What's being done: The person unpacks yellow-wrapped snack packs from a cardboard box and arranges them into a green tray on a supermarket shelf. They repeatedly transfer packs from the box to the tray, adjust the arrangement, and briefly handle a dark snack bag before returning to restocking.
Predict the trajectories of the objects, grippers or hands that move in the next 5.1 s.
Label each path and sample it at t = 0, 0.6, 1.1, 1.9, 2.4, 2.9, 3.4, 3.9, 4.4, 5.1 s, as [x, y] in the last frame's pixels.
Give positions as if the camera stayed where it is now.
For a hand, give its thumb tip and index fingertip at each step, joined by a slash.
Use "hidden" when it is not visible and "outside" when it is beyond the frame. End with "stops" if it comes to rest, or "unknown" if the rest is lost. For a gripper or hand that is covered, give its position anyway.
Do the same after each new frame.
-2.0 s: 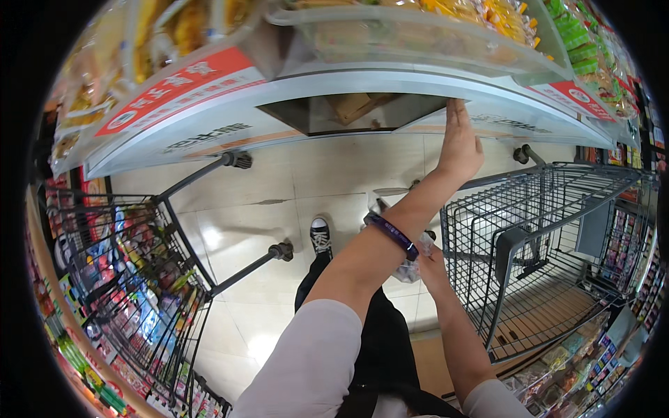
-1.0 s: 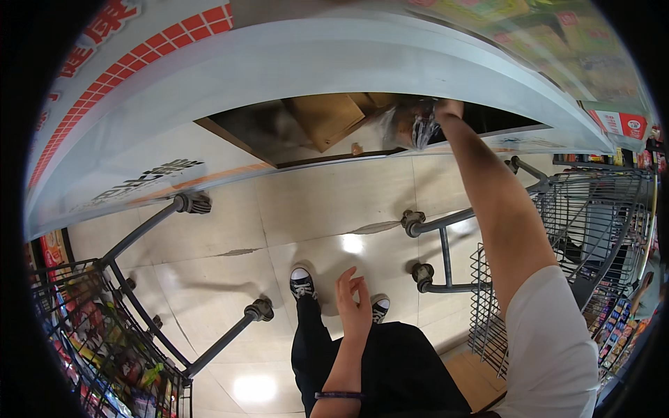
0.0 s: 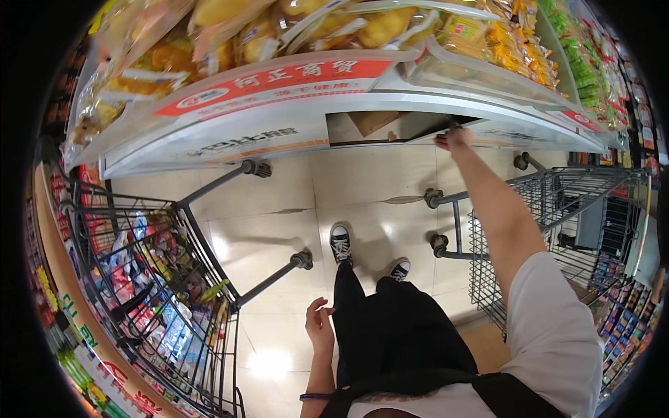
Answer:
white sliding cabinet door: [517, 136] [441, 134] [443, 127] [443, 127] [443, 127] [443, 127] [443, 127] [443, 127] hidden hidden
shopping cart filled with colorful snacks: [157, 293] [157, 293] [152, 296] [181, 306] [267, 238] [297, 318] stops
left hand: [322, 310]/[322, 301] [304, 349]/[300, 339] [203, 382]/[200, 366] [199, 384]/[194, 367] unknown
right hand: [453, 118]/[445, 129] [339, 134]/[344, 127] [171, 387]/[162, 366] [380, 379]/[384, 375] [516, 314]/[546, 300] outside/[175, 412] [118, 372]/[120, 365] [42, 272]/[44, 267] unknown

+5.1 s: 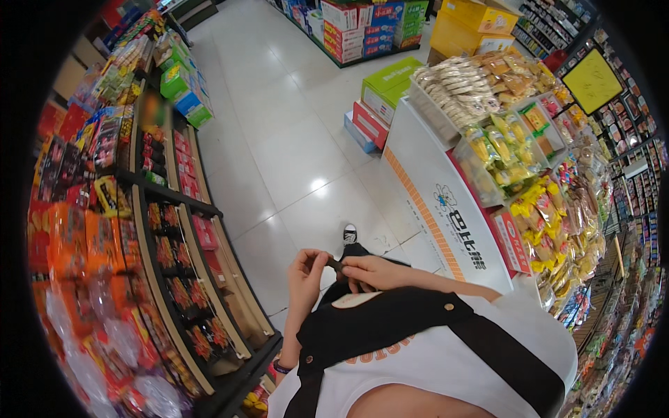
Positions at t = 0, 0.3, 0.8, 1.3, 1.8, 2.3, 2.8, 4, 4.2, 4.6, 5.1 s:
gray utility knife: [337, 266] [291, 176] [264, 90] [277, 54] [283, 39] [303, 47] [363, 120] [340, 107] [344, 108] [405, 45] [402, 21]
left hand: [323, 256]/[324, 256] [278, 167]/[279, 170] [261, 84]/[262, 87] [270, 50]/[273, 54] [280, 36]/[281, 39] [293, 28]/[293, 32] [332, 35]/[333, 39] [386, 26]/[390, 29] outside outside outside
right hand: [346, 270]/[342, 279] [299, 177]/[298, 191] [265, 91]/[265, 100] [278, 53]/[274, 57] [282, 38]/[277, 40] [305, 46]/[301, 48] [367, 119]/[366, 118] [344, 107]/[341, 105] [347, 107]/[344, 107] [407, 43]/[405, 46] [405, 21]/[403, 22]

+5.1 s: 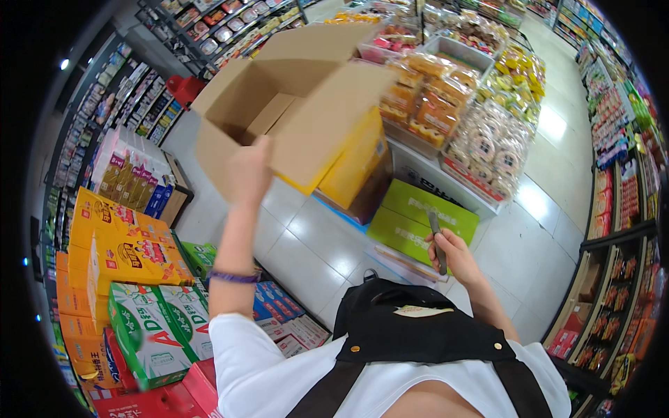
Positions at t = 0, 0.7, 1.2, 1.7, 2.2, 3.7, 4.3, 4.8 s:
gray utility knife: [438, 240] [543, 262] [481, 257] [464, 262] [491, 216] [437, 273] [431, 271] [444, 274]
open yellow cardboard box: [293, 120] [381, 249] [420, 234] [413, 235] [417, 233] [401, 245] [376, 246] [360, 240]
left hand: [262, 156]/[265, 147] [315, 272]/[297, 255] [383, 233]/[374, 223] [381, 233]/[370, 223] [381, 233]/[370, 224] [367, 243]/[349, 237] [328, 238]/[312, 236] [298, 229]/[293, 245]
right hand: [438, 234]/[429, 241] [545, 260]/[534, 266] [495, 257]/[483, 258] [480, 249]/[475, 251] [505, 210]/[497, 210] [442, 278]/[439, 273] [439, 277]/[436, 272] [447, 277]/[445, 272]

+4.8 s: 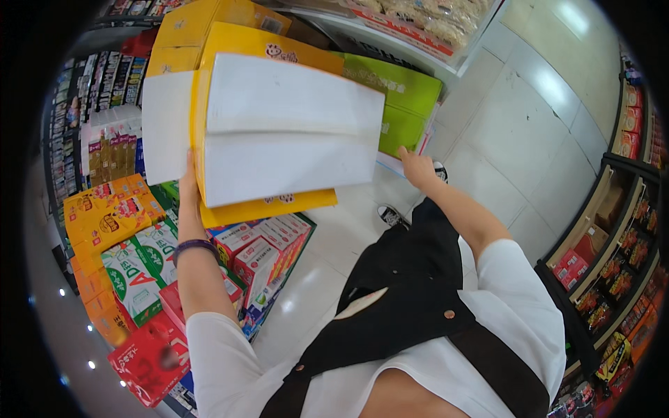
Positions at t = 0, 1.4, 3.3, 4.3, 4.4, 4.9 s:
gray utility knife: [403, 157] [261, 151] [351, 158] hidden hidden hidden
open yellow cardboard box: [277, 131] [248, 159] [270, 128] [305, 106] [309, 111] [291, 177]
left hand: [189, 148]/[204, 159] [256, 211]/[246, 195] [303, 175]/[277, 132] [355, 234]/[290, 156] [355, 230]/[292, 165] [265, 252]/[235, 240]
right hand: [407, 161]/[405, 154] [269, 163]/[273, 161] [359, 172]/[358, 158] [349, 171]/[351, 166] [354, 168]/[356, 163] [377, 175]/[382, 172]

